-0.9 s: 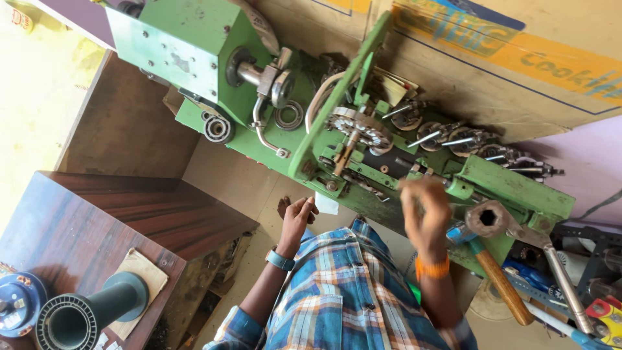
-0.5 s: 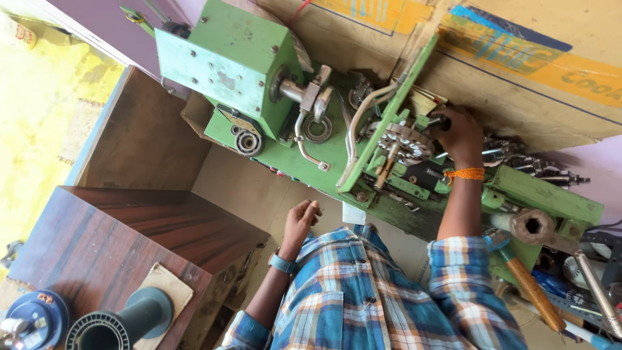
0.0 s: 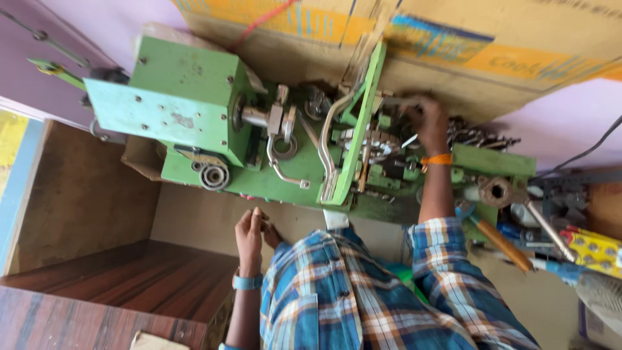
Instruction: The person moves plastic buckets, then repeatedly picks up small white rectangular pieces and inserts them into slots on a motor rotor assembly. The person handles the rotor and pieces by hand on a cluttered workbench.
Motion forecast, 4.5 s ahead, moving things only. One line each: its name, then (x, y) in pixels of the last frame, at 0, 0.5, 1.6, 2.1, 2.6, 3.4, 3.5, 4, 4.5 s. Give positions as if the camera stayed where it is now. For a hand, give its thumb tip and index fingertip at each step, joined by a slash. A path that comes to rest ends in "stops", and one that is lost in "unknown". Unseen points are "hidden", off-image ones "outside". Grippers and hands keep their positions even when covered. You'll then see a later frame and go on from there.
metal winding fixture with round base and fins: (400, 107) (417, 226) (401, 214) (401, 214) (401, 214) (398, 215) (400, 221) (437, 209) (435, 204)
flanged metal pipe stand: (476, 192) (476, 192) (495, 160) (422, 100) (412, 102) (412, 118) stops
left hand: (258, 209)/(266, 218) (258, 213)/(264, 224) (307, 224)/(307, 228) (314, 241)/(311, 240) (370, 221)/(368, 216) (400, 228)/(398, 206) (400, 226)/(394, 205) (413, 205)/(410, 188) (429, 212)/(410, 195)
right hand: (402, 103)/(404, 99) (432, 231)/(433, 218) (471, 166)/(482, 151) (407, 106)/(414, 100) (390, 110)/(399, 98) (442, 248)/(430, 246) (430, 248)/(418, 244) (480, 241)/(427, 200) (484, 229)/(439, 194)

